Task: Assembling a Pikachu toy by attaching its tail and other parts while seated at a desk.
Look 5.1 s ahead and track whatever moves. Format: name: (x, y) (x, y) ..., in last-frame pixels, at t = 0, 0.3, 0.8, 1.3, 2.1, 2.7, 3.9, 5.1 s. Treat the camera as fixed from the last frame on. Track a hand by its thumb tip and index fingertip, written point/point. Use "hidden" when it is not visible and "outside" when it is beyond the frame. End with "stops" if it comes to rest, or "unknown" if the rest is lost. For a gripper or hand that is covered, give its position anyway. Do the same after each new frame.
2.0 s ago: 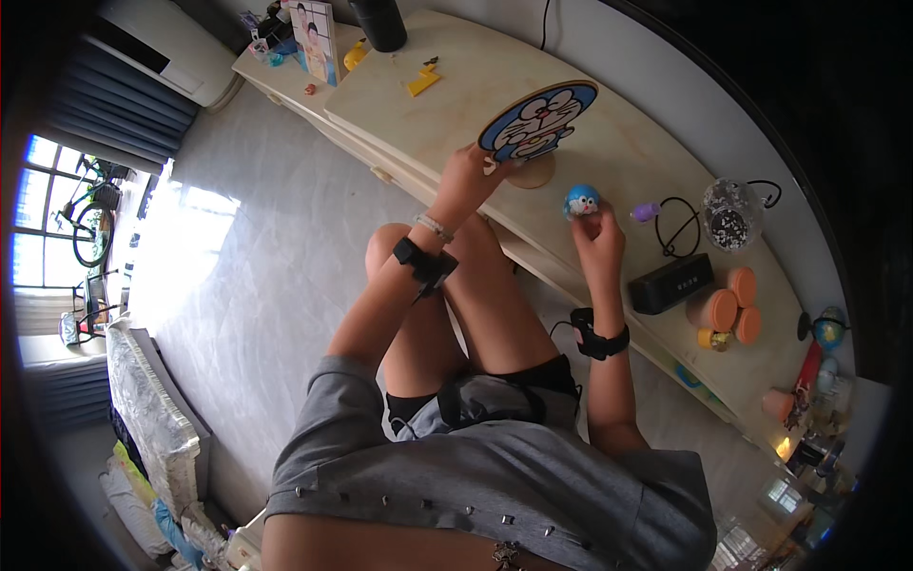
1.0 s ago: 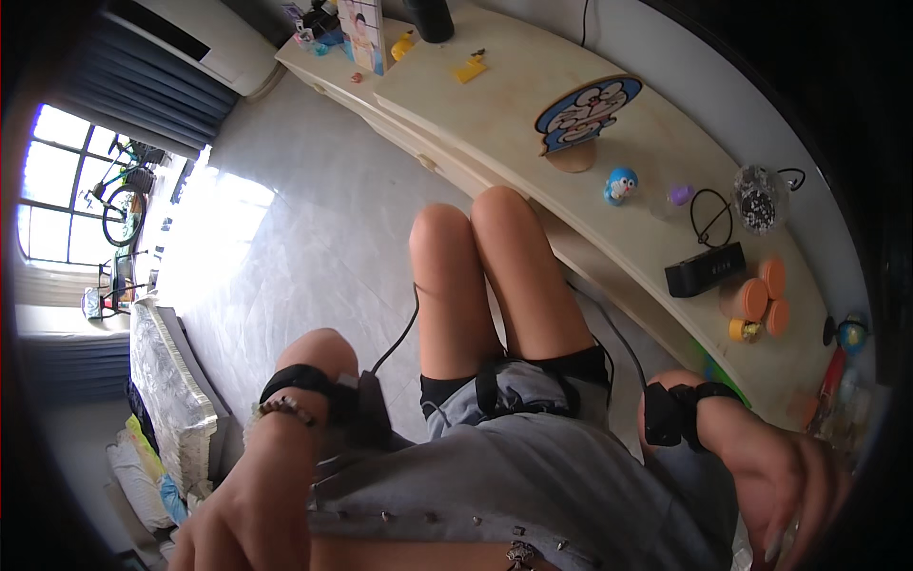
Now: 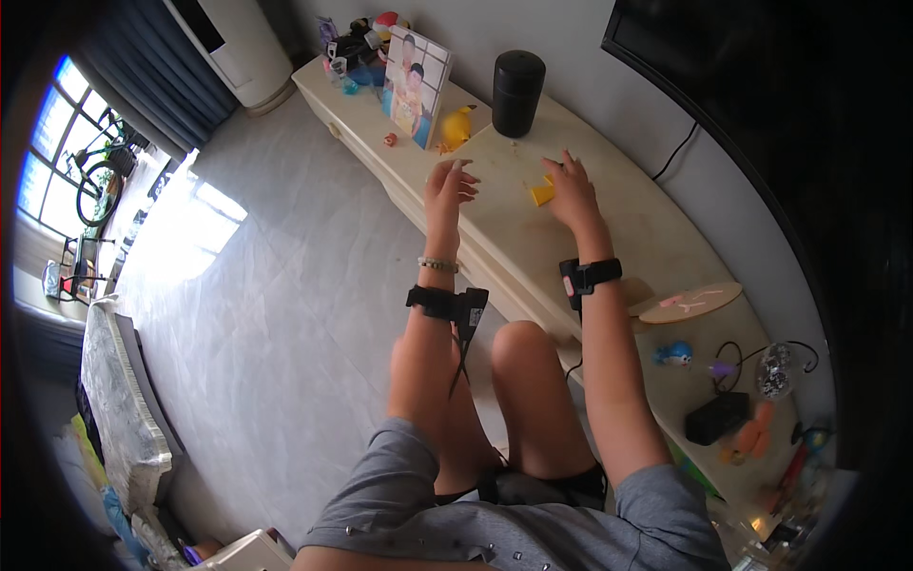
yellow Pikachu tail: (542, 191) (541, 192) (544, 204) (553, 218) (528, 225) (543, 146) (529, 157) (447, 180)
left hand: (466, 167)/(476, 162) (461, 163)/(471, 157) (457, 167)/(467, 164) (469, 171)/(477, 170) (527, 212)/(527, 213) (472, 169)/(477, 164) (463, 169)/(471, 168) (372, 172)/(378, 163)
right hand: (557, 191)/(549, 165) (556, 196)/(550, 176) (549, 216)/(557, 205) (565, 233)/(577, 212) (536, 219)/(541, 193) (558, 150)/(560, 144) (545, 165)/(547, 158) (472, 180)/(473, 182)

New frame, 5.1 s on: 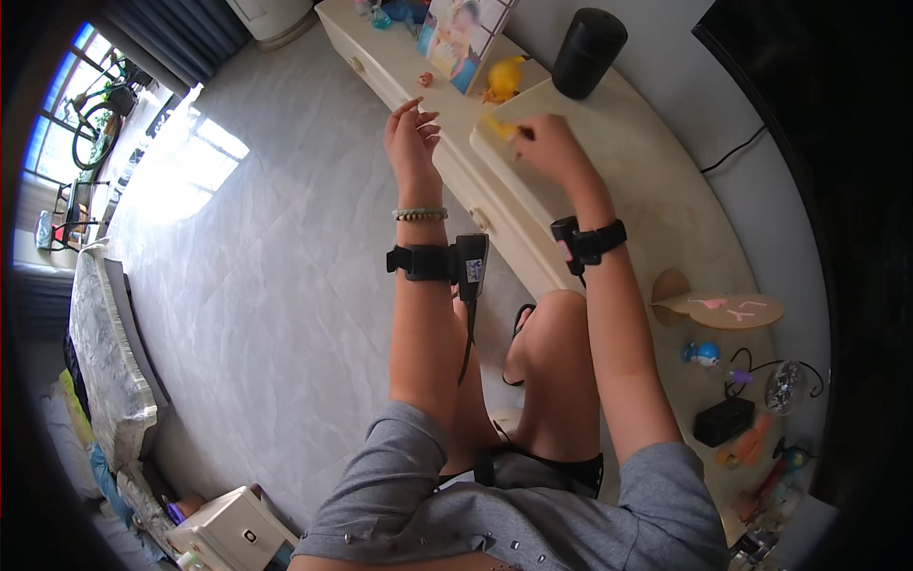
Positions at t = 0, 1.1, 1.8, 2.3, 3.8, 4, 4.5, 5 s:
yellow Pikachu tail: (504, 128) (495, 196) (607, 350) (613, 239) (634, 319) (625, 320) (630, 319) (627, 311)
left hand: (414, 108)/(421, 98) (453, 99)/(465, 94) (563, 182)/(581, 184) (587, 202)/(627, 232) (635, 274)/(616, 288) (623, 282)/(608, 291) (638, 287)/(619, 292) (646, 308)/(614, 295)
right hand: (526, 134)/(526, 136) (523, 206)/(525, 205) (637, 378)/(632, 320) (641, 266)/(627, 237) (676, 284)/(640, 298) (660, 284)/(630, 292) (661, 282)/(630, 291) (663, 281)/(639, 270)

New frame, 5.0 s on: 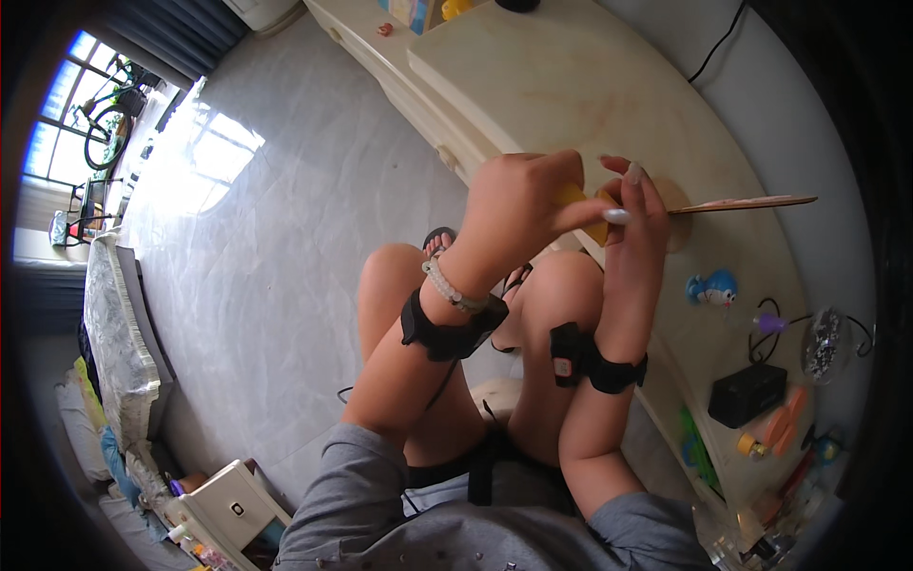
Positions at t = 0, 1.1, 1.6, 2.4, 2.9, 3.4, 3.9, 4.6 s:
yellow Pikachu tail: (589, 214) (573, 183) (562, 171) (576, 223) (685, 389) (677, 374) (650, 356) (585, 360)
cream wooden drawer: (449, 157) (449, 157) (449, 157) (449, 157) (449, 157) (449, 157) (456, 156) (434, 192)
left hand: (610, 201)/(567, 192) (560, 162)/(562, 131) (538, 139)/(545, 128) (565, 153)/(587, 187) (450, 190)/(451, 197) (401, 184)/(393, 156) (454, 159)/(432, 139) (407, 196)/(386, 172)
right hand: (632, 169)/(604, 166) (594, 186)/(589, 159) (577, 176)/(572, 158) (630, 233)/(592, 200) (689, 418)/(694, 395) (697, 410)/(689, 380) (674, 397)/(665, 364) (611, 395)/(602, 370)

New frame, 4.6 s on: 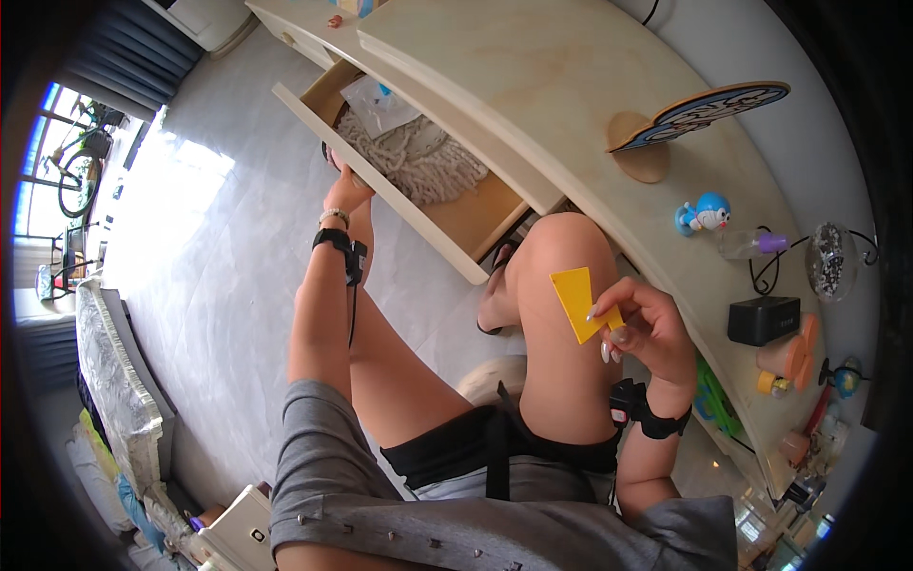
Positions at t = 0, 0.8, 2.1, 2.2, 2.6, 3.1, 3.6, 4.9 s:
yellow Pikachu tail: (582, 305) (523, 316) (528, 298) (525, 299) (519, 297) (518, 296) (517, 295) (541, 294)
cream wooden drawer: (399, 168) (386, 183) (384, 177) (379, 178) (375, 176) (375, 177) (381, 174) (384, 196)
left hand: (376, 184)/(352, 164) (360, 203)/(338, 186) (356, 207)/(339, 190) (356, 208)/(338, 191) (358, 208)/(338, 189) (362, 206)/(343, 190) (363, 205)/(344, 190) (366, 169)/(362, 170)
right hand: (618, 337)/(603, 314) (551, 324)/(538, 318) (563, 309)/(551, 305) stops

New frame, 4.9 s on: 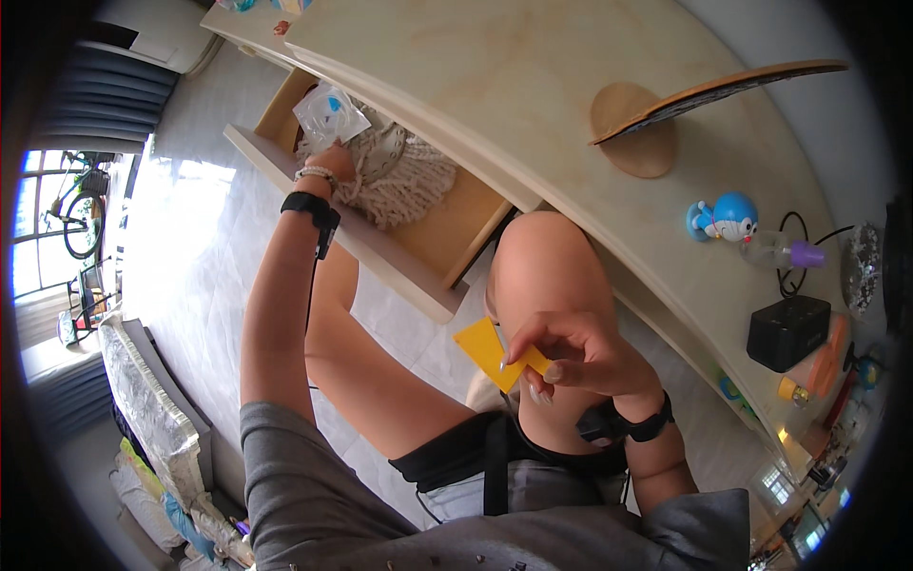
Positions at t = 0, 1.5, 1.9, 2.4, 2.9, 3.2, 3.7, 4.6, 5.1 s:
yellow Pikachu tail: (496, 355) (506, 104) stops
plastic infusion set packet: (331, 117) (516, 442) (502, 454) (481, 462) (508, 459) (513, 454) (517, 451) (427, 406) (431, 407)
left hand: (345, 174)/(341, 174) (396, 521)/(336, 498) (430, 500)/(429, 463) (399, 507)/(403, 485) (410, 509)/(416, 487) (414, 508)/(417, 484) (420, 499)/(415, 492) (354, 480)/(366, 455) (354, 479)/(364, 455)
right hand: (546, 375)/(514, 361) (539, 502)/(535, 424) (542, 510)/(524, 441) (603, 481)/(536, 404) (606, 490)/(577, 386) (601, 483)/(581, 380) (623, 475)/(622, 357) (534, 484)/(525, 455) (533, 484)/(534, 469)

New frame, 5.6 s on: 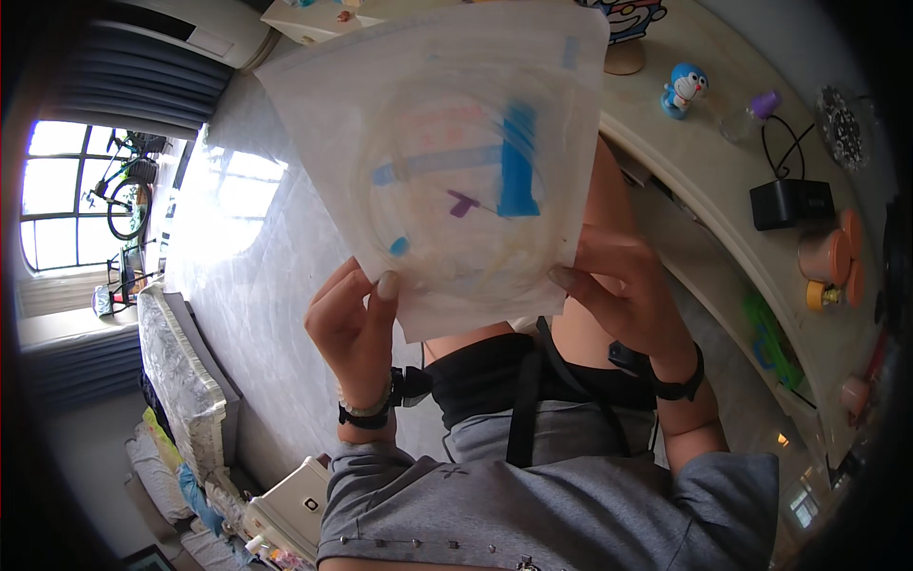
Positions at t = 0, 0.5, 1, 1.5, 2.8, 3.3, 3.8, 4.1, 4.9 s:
plastic infusion set packet: (456, 178) (486, 204) (551, 205) (549, 227) (549, 235) (498, 194) (381, 225) (347, 245) (360, 236)
left hand: (388, 274)/(392, 265) (500, 323)/(454, 179) (494, 263)/(493, 212) (504, 275)/(489, 217) (537, 304)/(523, 269) (550, 355)/(510, 234) (357, 297)/(383, 264) (342, 318)/(355, 275) (354, 314)/(360, 262)
right hand: (557, 274)/(560, 267) (524, 289)/(519, 260) (505, 340)/(505, 331) (597, 261)/(582, 201) (594, 241)/(576, 213) (524, 306)/(533, 226) (602, 259)/(584, 255) (607, 239)/(590, 242) (549, 250)/(538, 239)

